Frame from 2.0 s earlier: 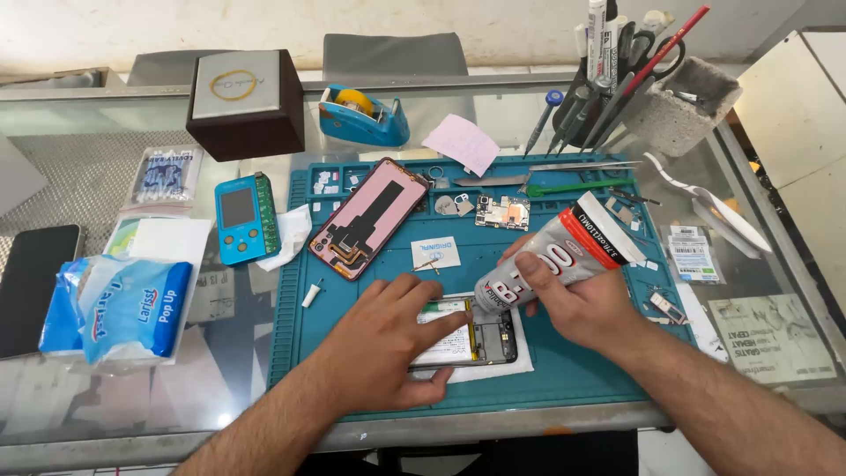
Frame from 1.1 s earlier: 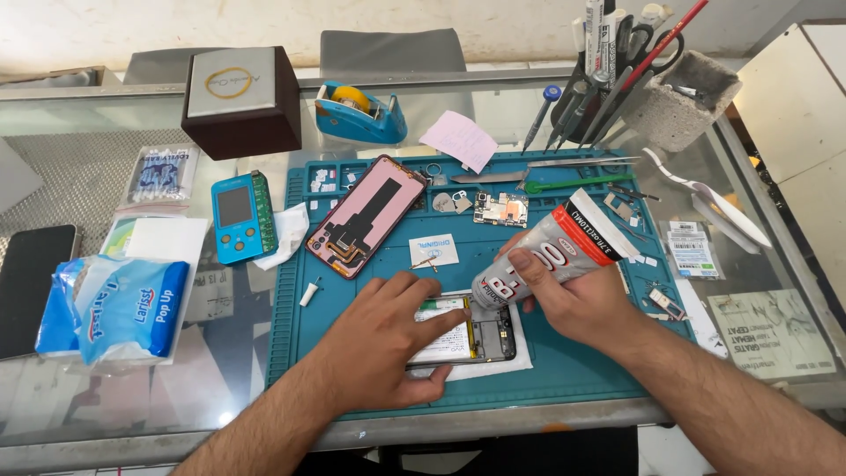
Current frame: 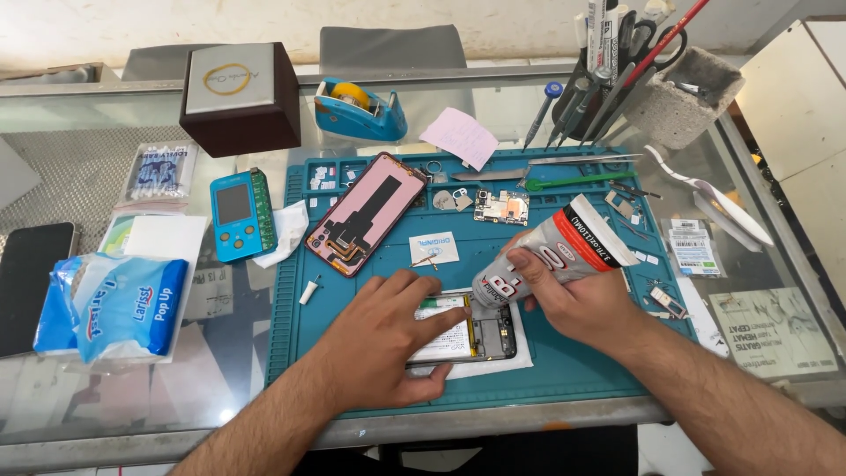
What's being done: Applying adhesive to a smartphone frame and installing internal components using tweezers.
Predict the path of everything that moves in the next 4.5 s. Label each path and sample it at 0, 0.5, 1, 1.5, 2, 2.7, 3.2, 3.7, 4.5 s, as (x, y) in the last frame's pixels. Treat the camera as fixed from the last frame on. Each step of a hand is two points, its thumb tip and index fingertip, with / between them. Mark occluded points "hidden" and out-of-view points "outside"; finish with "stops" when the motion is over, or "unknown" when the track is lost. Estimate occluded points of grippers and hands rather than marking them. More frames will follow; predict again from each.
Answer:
B-7000 glue tube: (554, 253) (552, 255) (552, 256) (551, 258) (551, 258) (551, 258) (551, 260) (552, 258) (568, 242)
right hand: (513, 258)/(504, 253) (513, 260)/(504, 258) (511, 262)/(503, 258) (511, 264)/(503, 260) (512, 259)/(504, 256) (511, 259)/(505, 256) (511, 265)/(503, 261) (511, 261)/(504, 260) (529, 242)/(516, 252)

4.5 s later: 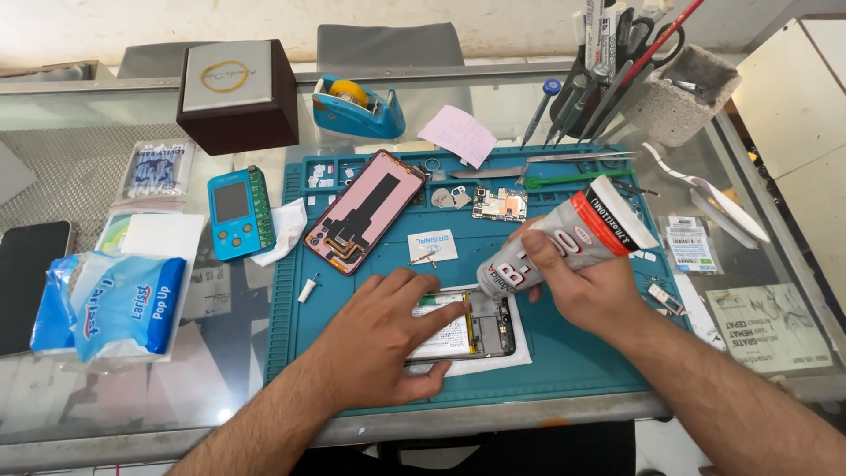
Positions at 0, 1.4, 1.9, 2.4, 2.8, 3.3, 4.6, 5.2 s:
B-7000 glue tube: (566, 238) (583, 216) (625, 217) (650, 249) (648, 264) (643, 264) (636, 279) (634, 280)
smartphone frame with battery: (453, 329) (459, 338) (461, 346) stops
left hand: (448, 364)/(464, 306) (432, 359)/(439, 326) (428, 358)/(460, 329) stops
right hand: (527, 238)/(514, 249) (523, 251)/(531, 222) (580, 232)/(563, 216) (614, 252)/(573, 247) (598, 272)/(572, 266) (590, 273)/(565, 264) (584, 287)/(560, 276) (579, 287)/(558, 276)

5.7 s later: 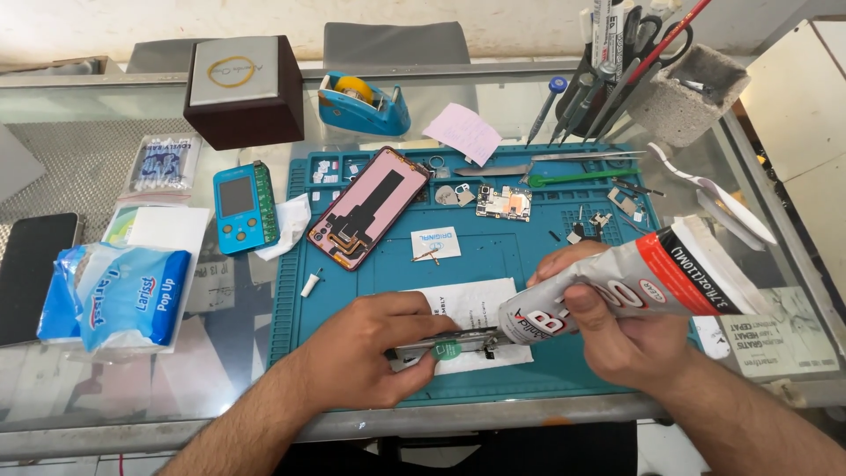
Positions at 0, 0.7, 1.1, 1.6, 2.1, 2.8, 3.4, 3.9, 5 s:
B-7000 glue tube: (631, 284) (635, 284) (626, 282) (624, 285) (623, 284) (615, 295) (609, 319) (603, 312) (606, 312)
right hand: (574, 291)/(549, 278) (578, 290)/(557, 277) (572, 289)/(547, 277) (569, 289)/(546, 281) (570, 290)/(550, 279) (563, 304)/(544, 283) (546, 319)/(526, 295) stops

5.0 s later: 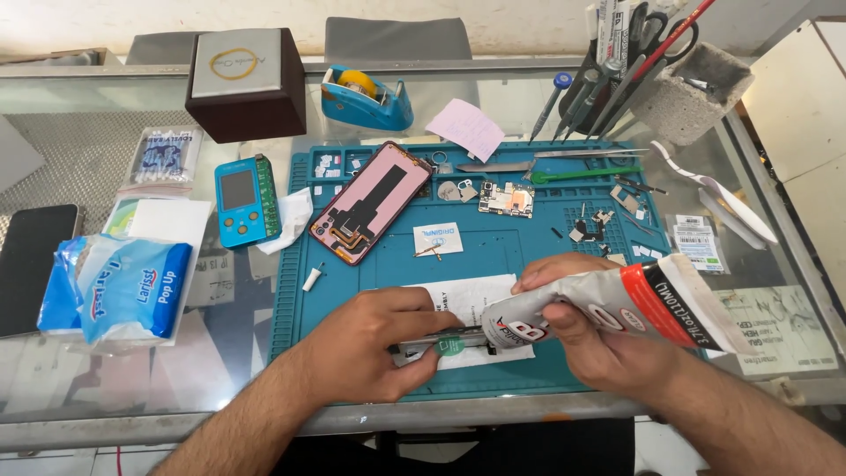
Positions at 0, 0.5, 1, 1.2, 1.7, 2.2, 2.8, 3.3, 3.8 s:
B-7000 glue tube: (611, 307) (616, 312) (626, 307) (629, 303) (640, 298) (649, 293) (644, 287) (675, 211) (672, 191)
left hand: (435, 348)/(466, 322) (434, 347)/(465, 321) (437, 347)/(464, 324) (437, 347)/(465, 323) (434, 347)/(468, 323) (436, 347)/(466, 321) (435, 347)/(466, 321) (440, 340)/(456, 298) (431, 326)/(434, 294)
right hand: (552, 311)/(530, 284) (553, 313)/(533, 288) (566, 309)/(547, 284) (568, 304)/(551, 283) (579, 300)/(563, 281) (585, 296)/(570, 279) (582, 292)/(567, 276) (654, 209)/(611, 203) (628, 172)/(643, 138)

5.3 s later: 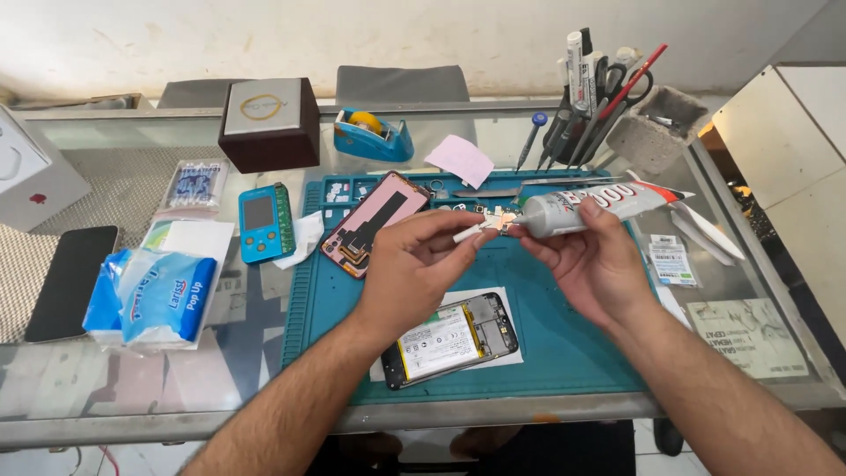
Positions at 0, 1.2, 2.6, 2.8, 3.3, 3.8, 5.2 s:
B-7000 glue tube: (598, 206) (589, 212) (572, 257) (573, 263) (572, 271) (577, 257) (176, 205)
left hand: (485, 240)/(487, 213) (488, 253)/(494, 223) (454, 254)/(479, 237) (466, 251)/(477, 220) (468, 253)/(477, 232) (460, 249)/(470, 243) (332, 230)/(294, 195)
right hand: (590, 201)/(547, 206) (585, 210)/(542, 213) (506, 276)/(515, 222) (509, 279)/(518, 222) (508, 282)/(521, 221) (506, 283)/(520, 225) (640, 143)/(643, 123)

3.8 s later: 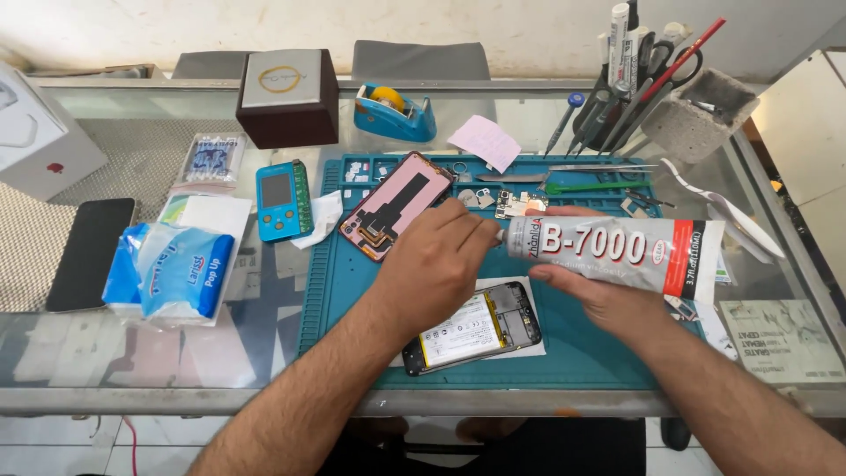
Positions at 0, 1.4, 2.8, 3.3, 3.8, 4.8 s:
B-7000 glue tube: (611, 249) (197, 178) stops
metal tweezers: (598, 168) (598, 168) (598, 160) (557, 162) (557, 167) (502, 187)
left hand: (488, 235)/(499, 229) (357, 210)/(318, 171) (401, 197)/(409, 182) (397, 199)/(402, 189) (430, 238)/(430, 229) (435, 248)/(432, 245)
right hand: (533, 272)/(551, 212) (691, 128)/(696, 106) (620, 171)/(616, 156) (571, 168)/(564, 159) (584, 171)/(583, 169) (509, 217)/(507, 209)

